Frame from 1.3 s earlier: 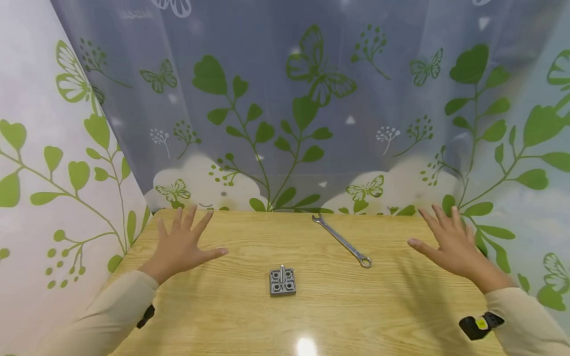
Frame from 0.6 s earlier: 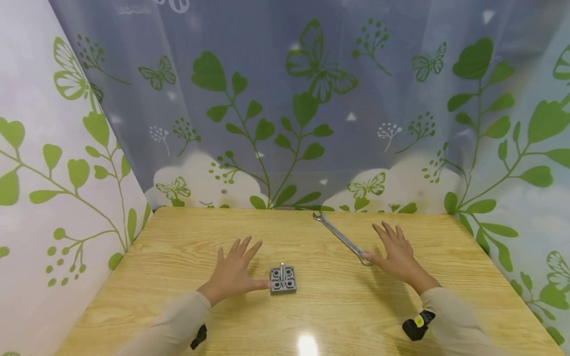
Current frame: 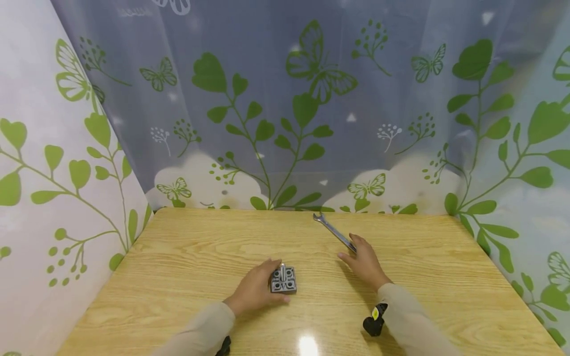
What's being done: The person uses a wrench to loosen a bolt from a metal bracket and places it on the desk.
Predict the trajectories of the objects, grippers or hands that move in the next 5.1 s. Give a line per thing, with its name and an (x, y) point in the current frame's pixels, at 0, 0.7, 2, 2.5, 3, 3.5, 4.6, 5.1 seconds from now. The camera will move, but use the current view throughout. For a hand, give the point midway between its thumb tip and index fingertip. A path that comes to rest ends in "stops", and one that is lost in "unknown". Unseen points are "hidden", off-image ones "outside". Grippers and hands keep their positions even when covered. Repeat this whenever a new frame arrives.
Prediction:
square gray metal bracket with bolt: (283, 280) (283, 279) (283, 262) (282, 257) (280, 258) (280, 257) stops
silver combination wrench: (342, 238) (339, 238) (351, 244) (348, 251) (347, 255) (347, 258) (330, 268) (322, 275)
left hand: (286, 274) (286, 275) (285, 262) (279, 251) (276, 254) (275, 252) stops
right hand: (342, 240) (340, 239) (357, 254) (356, 260) (354, 264) (355, 267) (338, 277) (329, 282)

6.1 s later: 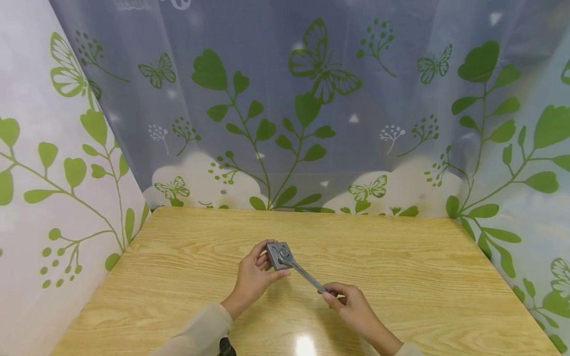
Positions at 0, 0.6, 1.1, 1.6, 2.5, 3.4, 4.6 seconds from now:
square gray metal bracket with bolt: (280, 256) (281, 256) (283, 259) (288, 274) (285, 279) (284, 260) (296, 274)
silver combination wrench: (313, 281) (314, 280) (320, 282) (327, 260) (340, 253) (318, 282) (321, 248)
left hand: (283, 252) (284, 251) (285, 255) (289, 269) (286, 273) (286, 254) (295, 268)
right hand: (318, 287) (318, 286) (322, 282) (326, 254) (336, 250) (323, 284) (319, 240)

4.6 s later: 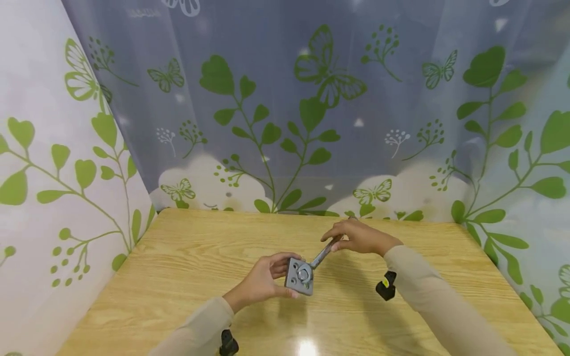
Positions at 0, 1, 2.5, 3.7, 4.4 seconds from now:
square gray metal bracket with bolt: (300, 277) (288, 270) (287, 265) (299, 284) (290, 274)
silver combination wrench: (325, 251) (347, 256) (320, 287) (319, 249) (345, 268)
left hand: (300, 271) (288, 265) (289, 260) (299, 276) (290, 268)
right hand: (324, 243) (345, 254) (321, 287) (319, 245) (343, 264)

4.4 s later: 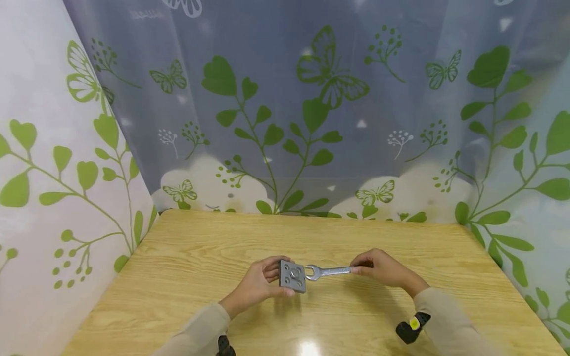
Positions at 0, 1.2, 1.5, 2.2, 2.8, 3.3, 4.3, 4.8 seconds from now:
square gray metal bracket with bolt: (292, 276) (291, 266) (291, 265) (293, 274) (306, 297) (310, 302) (283, 268) (283, 267)
silver combination wrench: (347, 270) (324, 292) (323, 290) (331, 280) (322, 255) (322, 259) (346, 283) (319, 292)
left hand: (292, 270) (292, 260) (292, 259) (294, 268) (306, 289) (310, 294) (284, 261) (284, 261)
right hand: (346, 266) (324, 290) (323, 289) (329, 274) (320, 251) (320, 254) (338, 277) (316, 288)

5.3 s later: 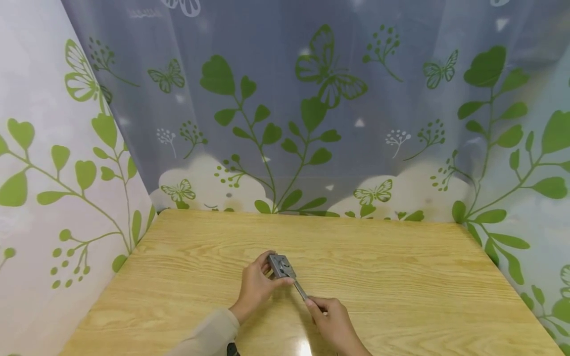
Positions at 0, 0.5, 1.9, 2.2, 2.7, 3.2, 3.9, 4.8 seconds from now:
square gray metal bracket with bolt: (281, 267) (281, 266) (308, 308) (301, 303) (286, 271) (281, 269) (281, 267) (295, 280)
silver combination wrench: (305, 298) (305, 295) (321, 265) (328, 261) (342, 267) (320, 291) (309, 296) (333, 269)
left hand: (283, 260) (285, 260) (308, 297) (302, 295) (287, 264) (285, 262) (286, 260) (295, 273)
right hand: (303, 294) (303, 292) (318, 261) (327, 259) (333, 263) (315, 286) (305, 291) (325, 268)

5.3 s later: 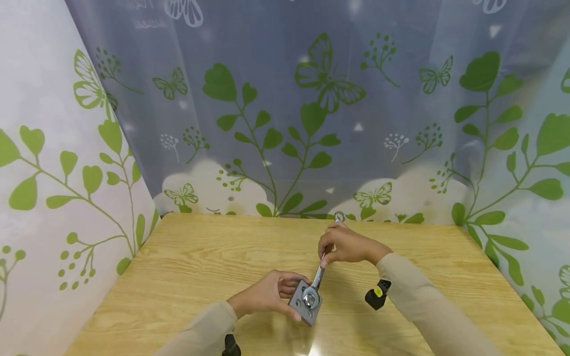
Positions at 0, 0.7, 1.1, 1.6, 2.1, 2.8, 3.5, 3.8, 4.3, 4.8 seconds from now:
square gray metal bracket with bolt: (305, 303) (285, 276) (282, 266) (280, 265) (280, 265) (278, 263) (291, 274) (297, 294) (302, 306) (287, 290)
silver combination wrench: (323, 263) (345, 264) (327, 280) (316, 294) (309, 299) (312, 296) (334, 274) (331, 265) (322, 263) (344, 262)
left hand: (306, 292) (286, 268) (284, 259) (283, 259) (285, 258) (282, 256) (291, 269) (298, 288) (303, 298) (290, 285)
right hand: (320, 260) (335, 263) (320, 274) (310, 287) (303, 290) (309, 294) (331, 269) (328, 260) (320, 257) (337, 259)

